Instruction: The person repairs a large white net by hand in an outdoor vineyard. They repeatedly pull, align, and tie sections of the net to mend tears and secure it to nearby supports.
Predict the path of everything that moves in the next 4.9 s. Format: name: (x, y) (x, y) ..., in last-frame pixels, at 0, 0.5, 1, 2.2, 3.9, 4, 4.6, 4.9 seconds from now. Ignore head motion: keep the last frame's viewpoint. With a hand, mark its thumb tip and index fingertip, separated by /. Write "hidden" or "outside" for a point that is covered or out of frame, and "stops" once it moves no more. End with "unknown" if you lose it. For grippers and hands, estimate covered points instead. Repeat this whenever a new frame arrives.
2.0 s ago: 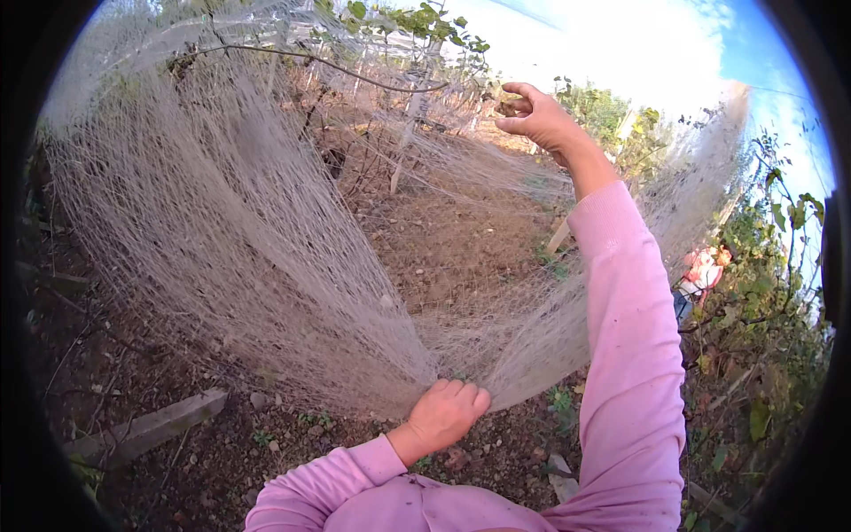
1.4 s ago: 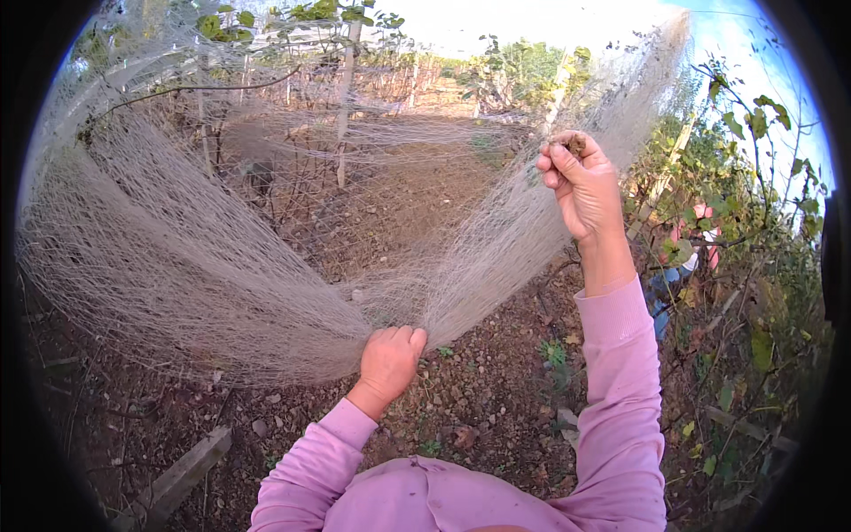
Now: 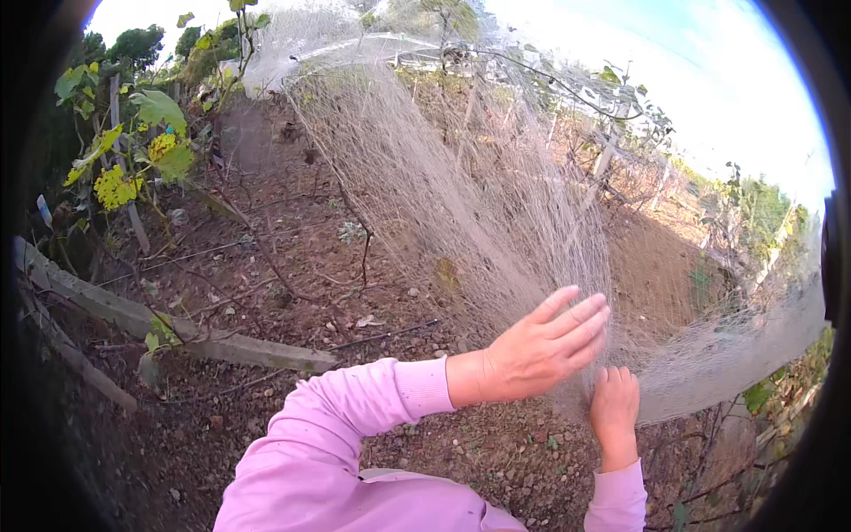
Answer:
large white net: (545, 286) (530, 322) (466, 295) (490, 290) (531, 298) (529, 299) (530, 301) (525, 284)
long thin vine twig: (558, 82) hidden hidden (671, 210) (533, 364) (532, 367) (589, 292) hidden
left hand: (568, 358)/(597, 328) (495, 271)/(482, 263) (441, 283)/(425, 282) (460, 285)/(445, 285) (449, 281)/(438, 282) (448, 282)/(437, 283) (417, 297)/(405, 295) (394, 310)/(383, 309)
right hand: (598, 385)/(600, 386) (603, 403)/(609, 397) (611, 241)/(616, 224) (706, 323)/(705, 327) (609, 425)/(596, 431) (604, 431)/(593, 436) (701, 353)/(707, 348) (760, 207)/(754, 236)

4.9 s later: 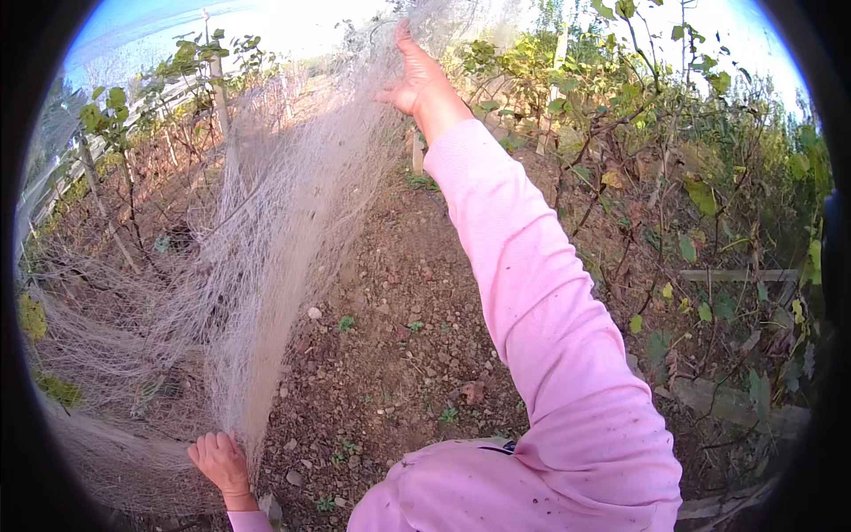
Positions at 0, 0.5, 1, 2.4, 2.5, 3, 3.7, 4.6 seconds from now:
large white net: (253, 293) (286, 288) (346, 371) (300, 341) (304, 340) (298, 351) (259, 370) (247, 354)
left hand: (227, 435)/(224, 446) (223, 449)/(219, 457) (205, 466)/(204, 473) (351, 373)/(328, 339) (356, 386)/(335, 356) (366, 408)/(352, 390) (366, 407)/(357, 398) (340, 393)/(331, 359)
right hand: (390, 28)/(398, 54) (398, 131)/(392, 128) (435, 311)/(435, 301) (461, 279)/(459, 269) (465, 279)/(462, 268) (517, 271)/(528, 249) (363, 310)/(366, 310) (350, 373)/(347, 368)

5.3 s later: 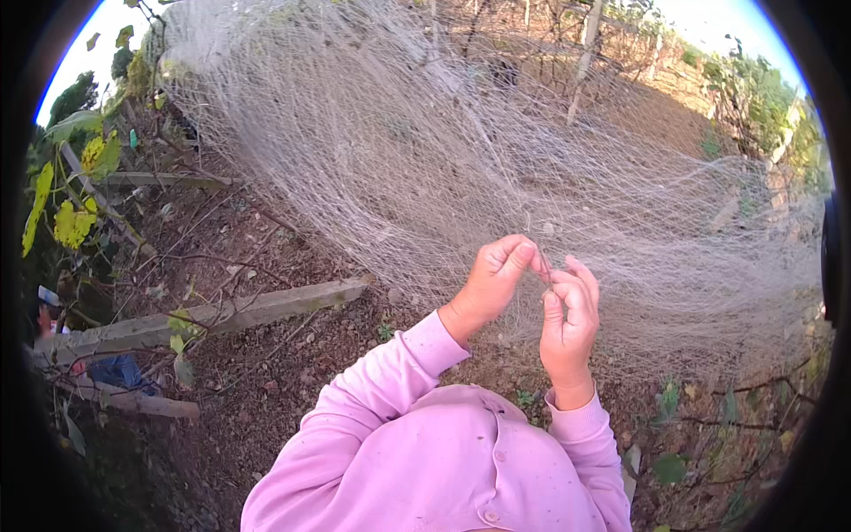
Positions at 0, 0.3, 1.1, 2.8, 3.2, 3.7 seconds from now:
large white net: (505, 199) (518, 207) (512, 206) (494, 190) (480, 177) (492, 195)
short dry twig piece: (544, 265) (542, 254) hidden hidden (468, 271) hidden
left hand: (530, 249)/(534, 271) (523, 233)/(530, 243) (488, 184)/(489, 205) (457, 194)/(461, 211) (461, 196)/(461, 214) (472, 196)/(470, 197)
right hand: (549, 293)/(551, 294) (556, 297)/(560, 300) (549, 316)/(549, 320) (494, 279)/(509, 278) (475, 294)/(491, 292) (465, 301)/(487, 310)

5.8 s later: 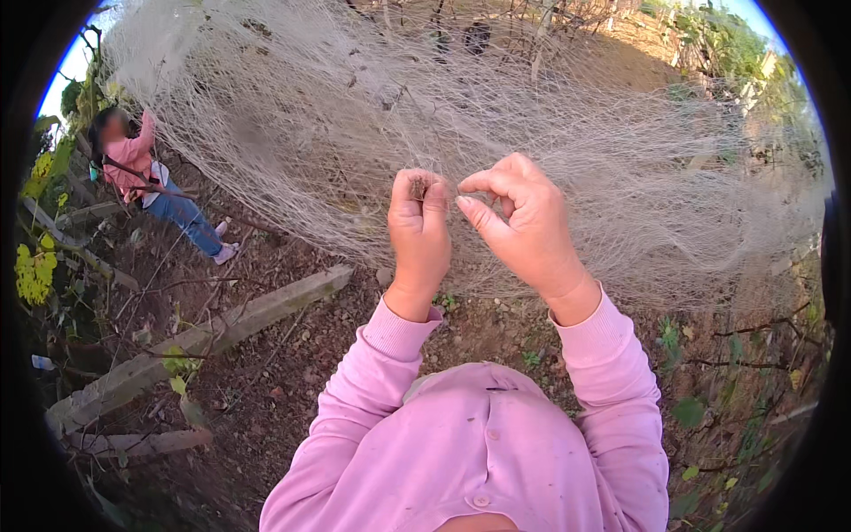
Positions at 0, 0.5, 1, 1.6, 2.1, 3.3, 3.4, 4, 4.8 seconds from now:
large white net: (452, 146) (456, 153) (468, 158) (494, 161) (479, 168) (477, 161) (477, 161) (486, 168) (479, 175)
short dry twig piece: (445, 190) (490, 168) (608, 272) hidden hidden hidden hidden hidden hidden
left hand: (441, 180)/(438, 185) (442, 185)/(440, 191) (415, 159)/(412, 165) (441, 159)/(439, 164) (441, 167)/(436, 173) (439, 183)/(438, 188) (440, 183)/(439, 187) (433, 182)/(431, 188) (422, 172)/(421, 178)
right hand: (464, 205)/(472, 187) (476, 176)/(476, 179) (569, 293)/(559, 298) (594, 407)/(594, 409) (582, 386)/(576, 372) (478, 220)/(478, 226) (480, 221)/(481, 228) (514, 285)/(515, 288) (519, 374)/(524, 367)

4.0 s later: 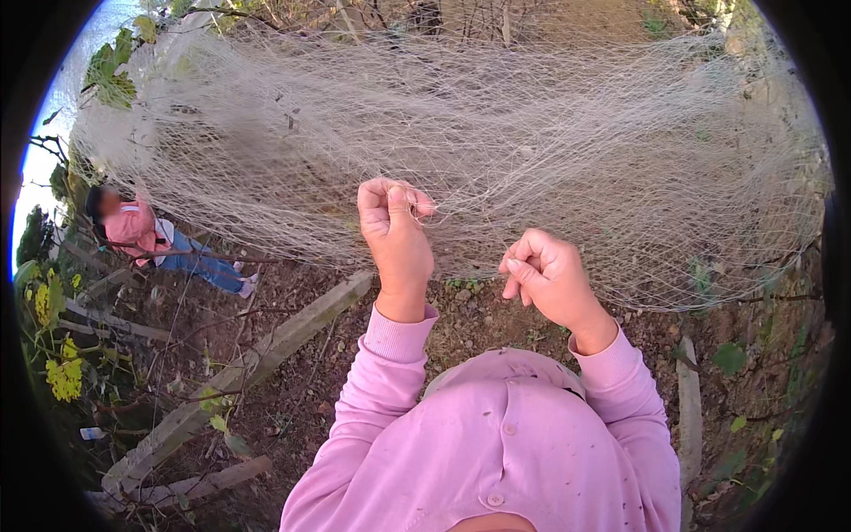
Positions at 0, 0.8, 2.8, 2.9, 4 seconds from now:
large white net: (445, 153) (443, 162) (475, 131) (473, 131) (442, 130)
left hand: (394, 182)/(394, 189) (384, 174)/(385, 181) (482, 188)/(461, 176) (480, 188)/(459, 176) (481, 178)/(466, 175)
right hand: (505, 268)/(507, 271) (534, 356)/(538, 348) (502, 198)/(496, 171) (498, 194)/(492, 170) (513, 317)/(502, 307)

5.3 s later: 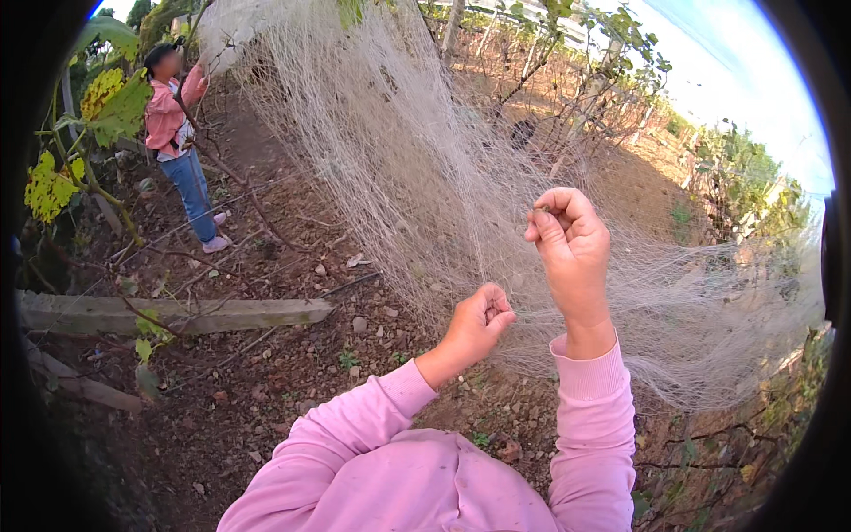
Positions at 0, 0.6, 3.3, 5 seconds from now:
large white net: (499, 239) (514, 235) (409, 182) (441, 188)
left hand: (512, 315)/(503, 309) (517, 294)/(508, 289) (320, 126)/(333, 124) (335, 163)/(345, 153)
right hand: (535, 213)/(535, 209) (515, 328)/(521, 300) (465, 203)/(471, 161) (369, 184)/(368, 186)

